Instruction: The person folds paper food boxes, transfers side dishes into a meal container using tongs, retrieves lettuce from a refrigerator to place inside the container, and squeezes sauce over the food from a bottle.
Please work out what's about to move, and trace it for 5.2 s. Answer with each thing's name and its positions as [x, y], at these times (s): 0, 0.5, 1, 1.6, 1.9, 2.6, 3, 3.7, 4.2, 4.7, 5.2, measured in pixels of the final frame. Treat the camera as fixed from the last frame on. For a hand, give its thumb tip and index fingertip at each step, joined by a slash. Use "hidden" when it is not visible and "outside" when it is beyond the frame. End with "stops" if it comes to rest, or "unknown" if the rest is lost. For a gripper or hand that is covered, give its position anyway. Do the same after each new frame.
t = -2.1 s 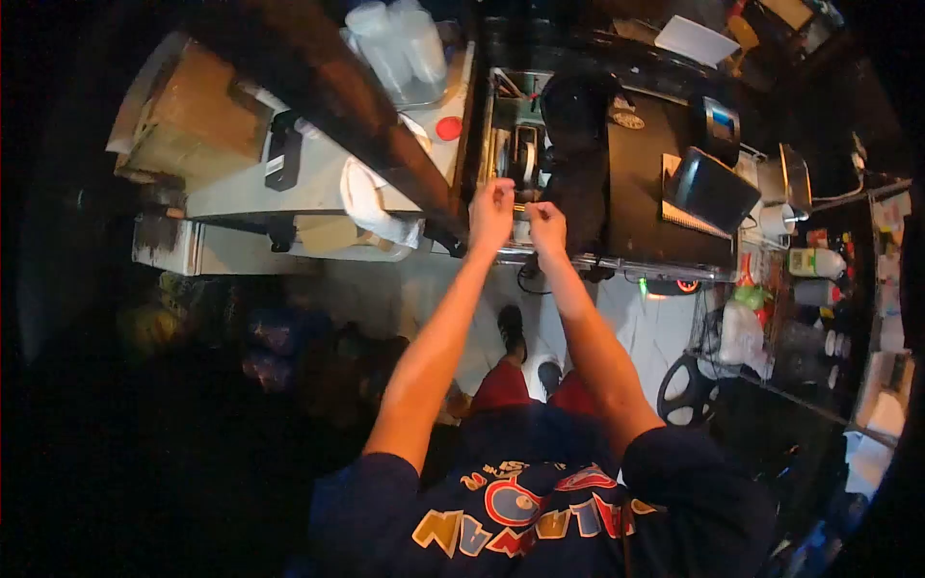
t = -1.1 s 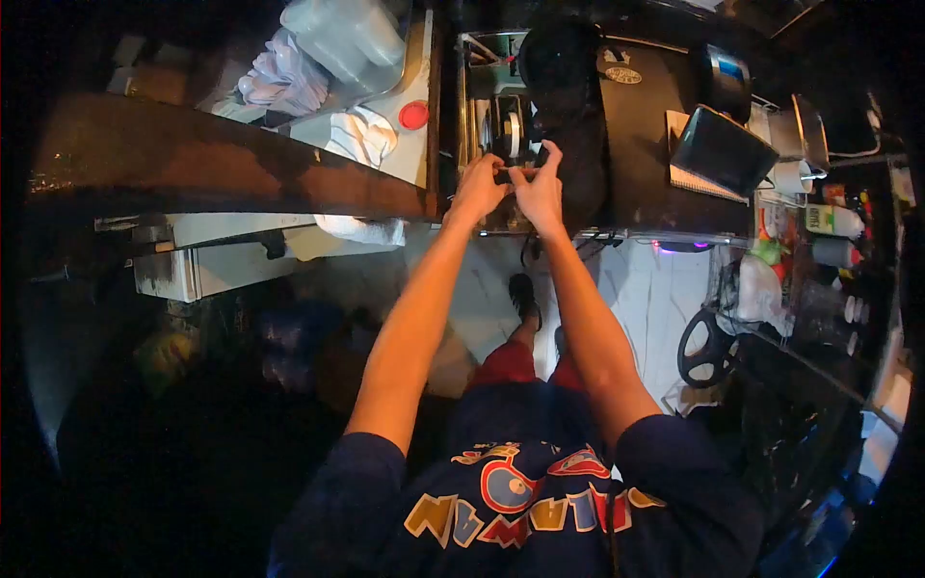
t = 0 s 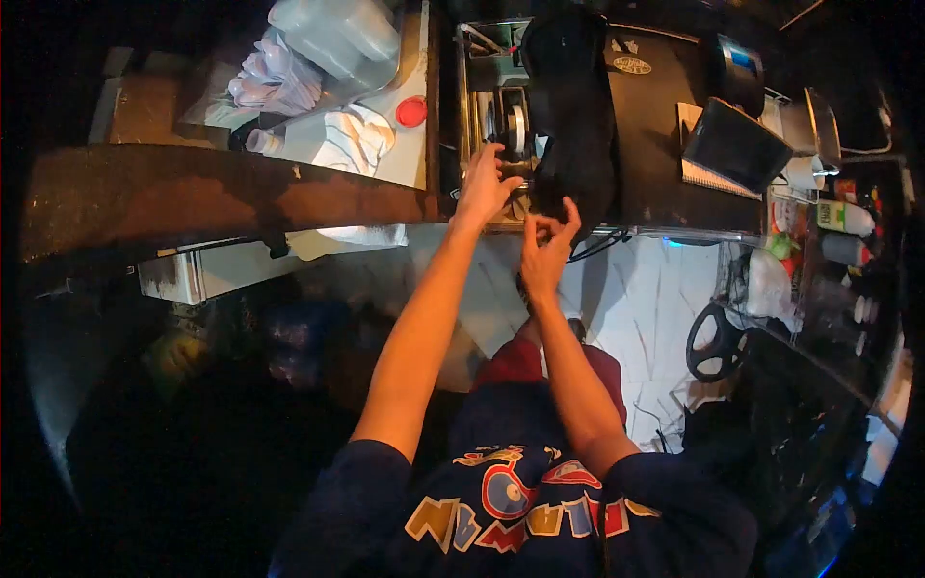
left hand: [518, 182]/[501, 149] [511, 182]/[501, 148] [520, 179]/[497, 144] [508, 204]/[496, 183] [536, 425]/[549, 417] outside/[542, 575] outside outside outside outside outside
right hand: [527, 215]/[564, 193] [527, 168]/[573, 125] [526, 197]/[581, 170] [528, 299]/[592, 245] [555, 444]/[592, 413] [553, 576]/[518, 576] outside outside outside outside outside

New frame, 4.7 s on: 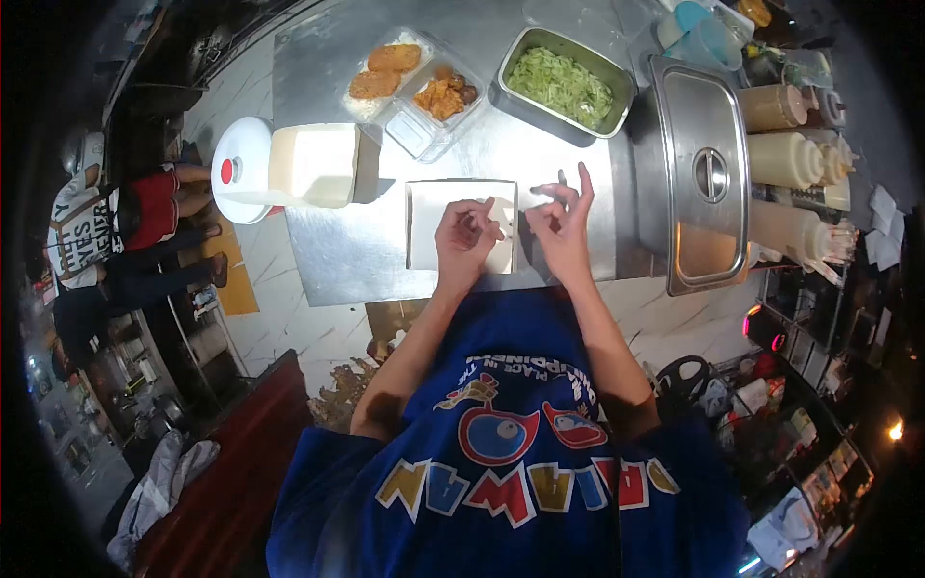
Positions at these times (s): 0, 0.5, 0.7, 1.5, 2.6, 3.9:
left hand: [498, 227]/[485, 208] [464, 206]/[455, 190] [461, 206]/[455, 190] [491, 215]/[481, 199] [492, 221]/[484, 191] [503, 236]/[494, 196]
right hand: [526, 217]/[580, 168] [513, 227]/[565, 164] [516, 236]/[565, 169] [498, 245]/[559, 209] [506, 229]/[555, 181] [519, 189]/[556, 144]

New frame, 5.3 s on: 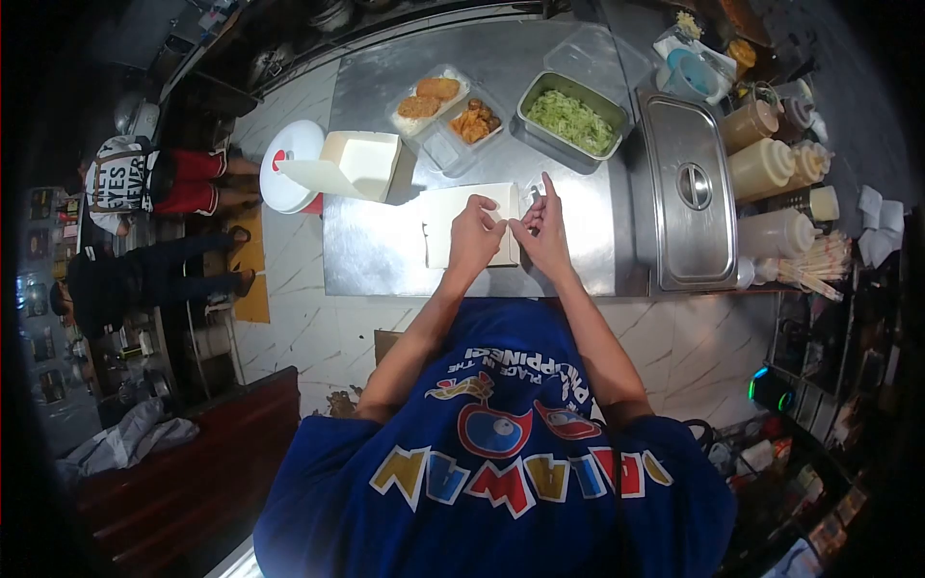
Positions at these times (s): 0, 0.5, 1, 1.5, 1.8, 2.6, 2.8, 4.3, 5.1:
strip of clear tape: hidden hidden hidden hidden hidden [467, 270] [435, 259] [420, 224] [423, 225]
left hand: [504, 224]/[492, 209] [485, 223]/[461, 208] [485, 226]/[462, 210] [503, 222]/[481, 202] [507, 223]/[491, 201] [456, 287]/[457, 285] [425, 273]/[422, 264] [430, 229]/[404, 215] [425, 238]/[422, 229]
right hand: [514, 222]/[545, 176] [521, 225]/[556, 182] [527, 234]/[570, 200] [520, 239]/[566, 204] [535, 245]/[577, 206] [494, 260]/[532, 208] [444, 252]/[485, 185] [430, 212]/[425, 166] [430, 211]/[423, 169]

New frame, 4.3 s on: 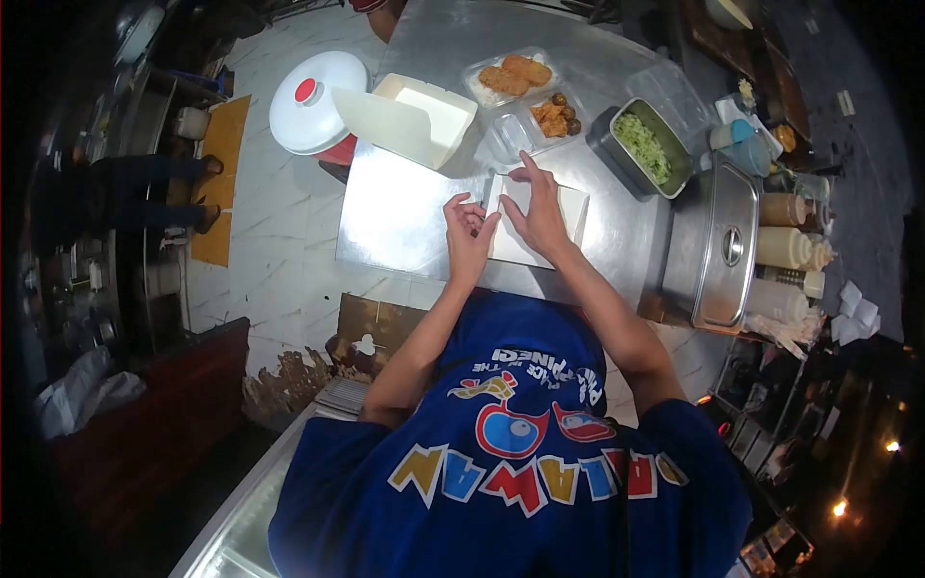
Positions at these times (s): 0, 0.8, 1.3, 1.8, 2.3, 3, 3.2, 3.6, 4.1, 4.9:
left hand: [497, 218]/[470, 194] [494, 227]/[492, 217] [497, 231]/[495, 221] [496, 220]/[495, 212] [497, 214]/[492, 218] [493, 211]/[484, 216] [496, 213]/[483, 216] [494, 213]/[483, 204] [491, 216]/[488, 204] [486, 220]/[482, 220]
right hand: [506, 201]/[524, 154] [514, 202]/[520, 155] [511, 211]/[510, 161] [518, 217]/[535, 179] [516, 218]/[538, 183] [510, 215]/[528, 180] [511, 216]/[524, 182] [513, 216]/[529, 182] [506, 214]/[547, 166] [533, 214]/[582, 170]

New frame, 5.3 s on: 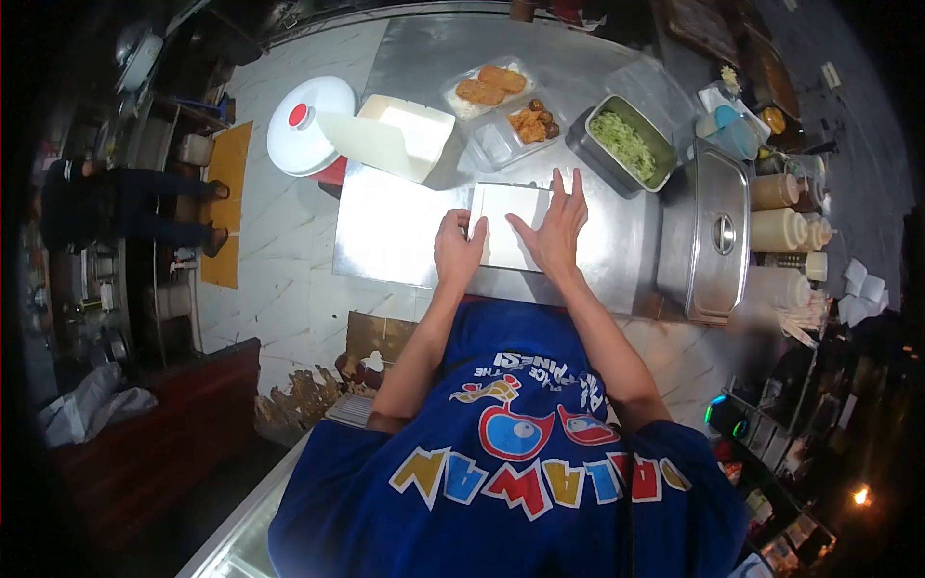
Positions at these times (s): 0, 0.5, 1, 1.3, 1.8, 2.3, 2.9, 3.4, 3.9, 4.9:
closed white paper food box: [516, 227] [520, 228] [521, 234] [523, 237] [523, 237] [523, 237] [523, 237] [523, 237] [523, 237] [530, 243]
left hand: [482, 220]/[467, 215] [491, 235]/[480, 200] [492, 222]/[479, 188] [535, 195]/[545, 171] [549, 203]/[548, 195] [543, 190]/[540, 201] [534, 184]/[526, 200] [523, 196]/[522, 211] [524, 200]/[526, 214] [530, 209]/[514, 234]
right hand: [512, 217]/[560, 171] [554, 223]/[579, 194] [558, 226]/[576, 199] [563, 204]/[555, 187] [567, 205]/[557, 190] [573, 189]/[559, 185] [544, 175]/[540, 163] [528, 182]/[520, 165] [520, 182]/[524, 171] [531, 198]/[534, 189]

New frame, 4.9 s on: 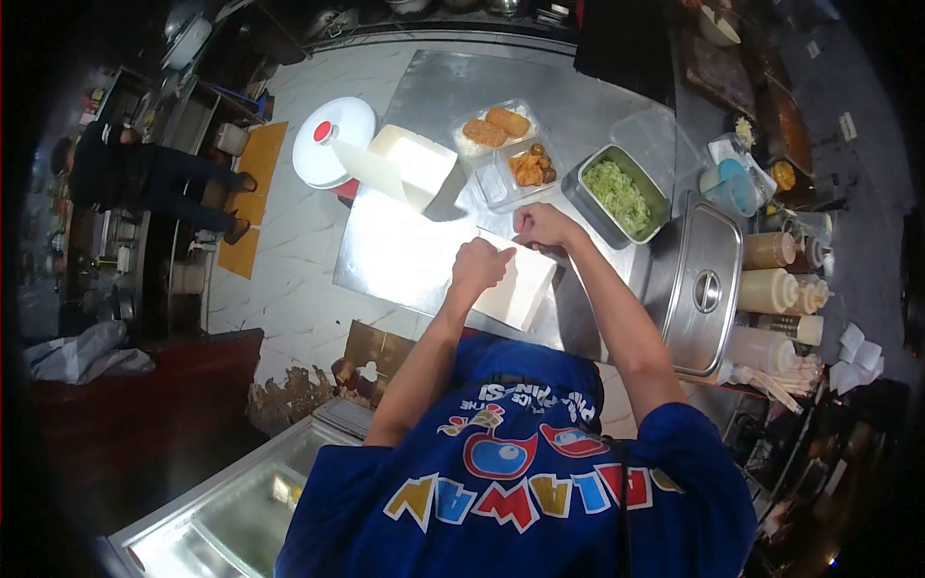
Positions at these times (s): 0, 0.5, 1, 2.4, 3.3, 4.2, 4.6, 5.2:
closed white paper food box: [510, 282] [505, 284] [500, 278] [521, 264] [641, 358] hidden hidden hidden
left hand: [513, 250]/[496, 271] [510, 257]/[493, 265] [460, 261]/[463, 248] [497, 257]/[481, 228] [671, 459]/[667, 447] [836, 420]/[836, 419] [843, 405]/[845, 400] [835, 403]/[838, 399]
right hand: [518, 239]/[523, 230] [508, 238]/[519, 245] [542, 292]/[543, 286] [562, 263]/[571, 253] [677, 473]/[665, 478] [834, 405]/[831, 406] [836, 403]/[833, 402] [829, 400]/[825, 399]

